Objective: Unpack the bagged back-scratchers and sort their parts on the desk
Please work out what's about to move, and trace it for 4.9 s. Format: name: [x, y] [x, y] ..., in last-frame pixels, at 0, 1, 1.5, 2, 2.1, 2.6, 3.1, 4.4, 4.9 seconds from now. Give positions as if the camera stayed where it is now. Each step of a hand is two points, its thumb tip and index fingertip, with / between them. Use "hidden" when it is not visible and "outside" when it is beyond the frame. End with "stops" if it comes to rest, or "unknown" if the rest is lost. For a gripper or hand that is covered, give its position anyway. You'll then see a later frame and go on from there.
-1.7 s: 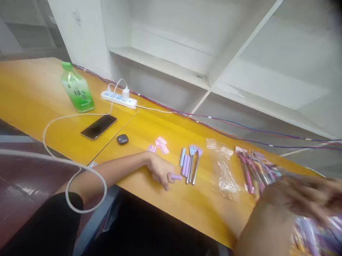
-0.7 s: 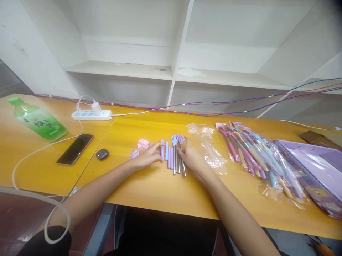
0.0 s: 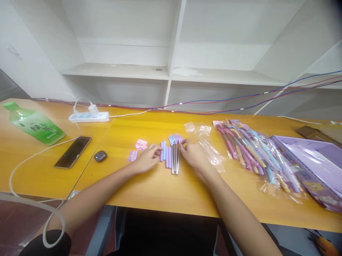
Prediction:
pink handle grip: [232, 151] hidden hidden hidden hidden [250, 139] [169, 171] [126, 195] [127, 195]
metal shaft with pink claw: [224, 134] hidden hidden hidden hidden [258, 105] [159, 140] [148, 168] [150, 171]
clear plastic bag: [227, 139] hidden hidden hidden hidden [262, 98] [162, 148] [142, 176] [144, 177]
small pink paper label: [217, 124] hidden hidden hidden hidden [268, 80] [153, 121] [161, 146] [166, 149]
left hand: [159, 157]/[165, 152] [159, 160]/[166, 156] [160, 161]/[167, 157] [161, 162]/[169, 157] [161, 162]/[169, 157] [160, 161]/[168, 157] [162, 151]/[164, 142] [166, 152]/[165, 153] [167, 159]/[167, 163]
right hand: [180, 143]/[182, 144] [222, 133]/[224, 133] [202, 145]/[204, 137] unknown

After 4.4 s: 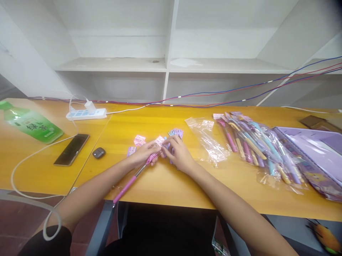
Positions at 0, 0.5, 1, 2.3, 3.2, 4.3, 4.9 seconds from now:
pink handle grip: [125, 190] [126, 190] [128, 190] [123, 182] [123, 182] [122, 186] [128, 186]
metal shaft with pink claw: [146, 164] [149, 166] [150, 166] [148, 163] [148, 163] [148, 173] [142, 154]
clear plastic bag: [140, 171] [142, 173] [144, 173] [144, 166] [144, 166] [140, 176] [135, 166]
small pink paper label: [159, 142] [164, 144] [164, 145] [168, 146] [168, 145] [171, 144] hidden
left hand: [163, 147]/[162, 148] [165, 154]/[165, 158] [167, 160]/[165, 160] [162, 152]/[168, 151] [162, 151]/[166, 152] [166, 166]/[174, 168] [152, 138]/[156, 136]
right hand: [163, 147]/[163, 145] [165, 148]/[166, 147] [168, 150]/[169, 151] [175, 142]/[178, 140] [177, 138]/[175, 136] [171, 138]/[171, 140] [162, 147]/[160, 153]

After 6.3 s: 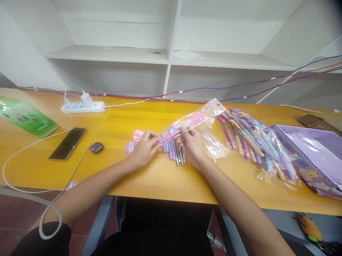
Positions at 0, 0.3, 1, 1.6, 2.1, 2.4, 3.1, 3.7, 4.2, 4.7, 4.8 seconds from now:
pink handle grip: [167, 138] [167, 138] [162, 134] [163, 134] [163, 136] [164, 143] [162, 158] [161, 152] stops
metal shaft with pink claw: [192, 122] [191, 126] [188, 124] [188, 124] [189, 125] [189, 135] [193, 147] [180, 128] [181, 126] [184, 126] [184, 126]
clear plastic bag: [194, 121] [202, 123] [229, 116] [208, 137] stops
left hand: [161, 144]/[160, 145] [160, 141]/[160, 144] [154, 135]/[154, 144] [154, 136]/[154, 145] [155, 137]/[155, 145] [157, 148]/[164, 144] [164, 165]/[154, 160] [173, 162]/[157, 155] [167, 145]/[165, 154] [168, 145]/[159, 154] [169, 146]/[159, 155]
right hand: [182, 124]/[182, 132] [209, 116]/[201, 126] [228, 112]/[231, 122] [205, 125]/[212, 120] [180, 131]/[184, 138] [165, 137]/[171, 148] [163, 148]/[163, 164] [167, 141]/[177, 146] [170, 136]/[173, 140] [175, 135]/[171, 134] [176, 134]/[172, 133]

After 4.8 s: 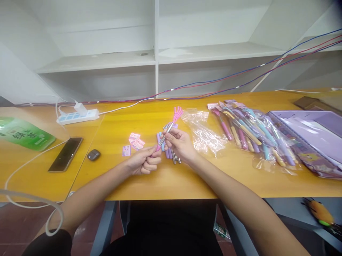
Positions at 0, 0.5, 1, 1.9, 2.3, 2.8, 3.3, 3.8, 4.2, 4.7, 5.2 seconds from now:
pink handle grip: [155, 151] [151, 152] [143, 155] [142, 151] [152, 153] [153, 155] [152, 151] [150, 153] [145, 159] [146, 152] [146, 152]
metal shaft with pink claw: [172, 125] [156, 127] [107, 143] [161, 141] [163, 139] [165, 140] stops
pink back-scratcher: [223, 124] [223, 124] [223, 124] [223, 124] [223, 124] [223, 124] [223, 124] [220, 121] [218, 118] [202, 109] [198, 124]
clear plastic bag: [221, 121] [221, 121] [221, 121] [221, 121] [221, 121] [221, 121] [221, 121] [219, 118] [216, 115] [202, 101] [198, 119]
small pink paper label: [212, 106] [212, 106] [212, 106] [212, 106] [212, 106] [212, 106] [212, 106] [212, 106] [210, 103] [206, 71] [198, 103]
left hand: [160, 147]/[152, 156] [159, 146]/[152, 158] [160, 148]/[153, 159] [154, 142]/[155, 152] [156, 148]/[153, 137] [162, 167]/[161, 148] [160, 161]/[161, 146] [161, 160]/[160, 146] [159, 157]/[159, 146] [150, 149]/[154, 145] [152, 151]/[156, 146]
right hand: [165, 134]/[163, 133] [169, 130]/[167, 126] [171, 126]/[173, 123] [173, 132]/[172, 134] [174, 132]/[172, 135] [172, 137]/[175, 128] [174, 131]/[175, 126] unknown

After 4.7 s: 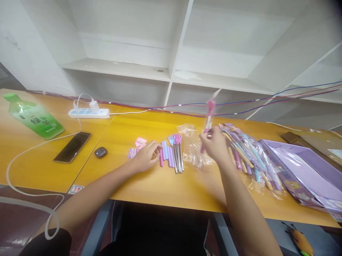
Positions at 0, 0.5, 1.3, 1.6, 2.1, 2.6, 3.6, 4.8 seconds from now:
pink back-scratcher: [207, 127] [201, 139] [147, 163] [145, 169] stops
clear plastic bag: [209, 119] [201, 134] [148, 158] [150, 166] [147, 167] [147, 169] [150, 166] [149, 166]
small pink paper label: [215, 96] [204, 120] [153, 132] [170, 146] [169, 151] [166, 152] [172, 152] [178, 144]
left hand: [158, 154]/[163, 151] [159, 156]/[164, 152] [158, 146]/[158, 147] [166, 151]/[164, 160] [166, 153]/[165, 160] [168, 157]/[165, 164] [166, 155]/[167, 161] [166, 155]/[169, 156]
right hand: [201, 134]/[204, 133] [198, 138]/[199, 141] [161, 163]/[163, 161] [175, 146]/[177, 143] [168, 154]/[172, 150] [168, 154]/[169, 152] [177, 147]/[179, 145] [182, 141]/[182, 145]

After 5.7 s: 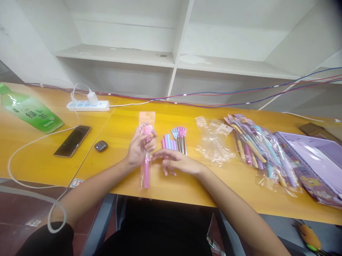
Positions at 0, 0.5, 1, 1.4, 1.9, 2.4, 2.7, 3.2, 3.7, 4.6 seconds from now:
pink back-scratcher: [146, 156] [184, 131] [190, 135] [188, 134] [185, 136] [192, 146] [199, 155] [202, 152] [187, 138] [181, 151]
clear plastic bag: [146, 149] [192, 122] [209, 122] [206, 121] [206, 126] [234, 130] [228, 132] [223, 141] stops
small pink paper label: [154, 143] [137, 146] stops
left hand: [152, 133]/[153, 129] [171, 157]/[170, 147] [166, 151]/[164, 148] [167, 152]/[167, 153] [163, 153]/[159, 152] [167, 155]/[159, 155] [166, 154]/[157, 155] [164, 151]/[156, 152] [168, 151]/[165, 148] [164, 150]/[161, 152]
right hand: [163, 163]/[156, 159] [179, 138]/[175, 138] [193, 128]/[193, 135] [191, 129]/[189, 133] [207, 122]/[204, 131] [251, 118]/[239, 126] [231, 121]/[229, 128] [220, 126]/[212, 122] [188, 136]/[185, 141] [174, 142]/[180, 155]

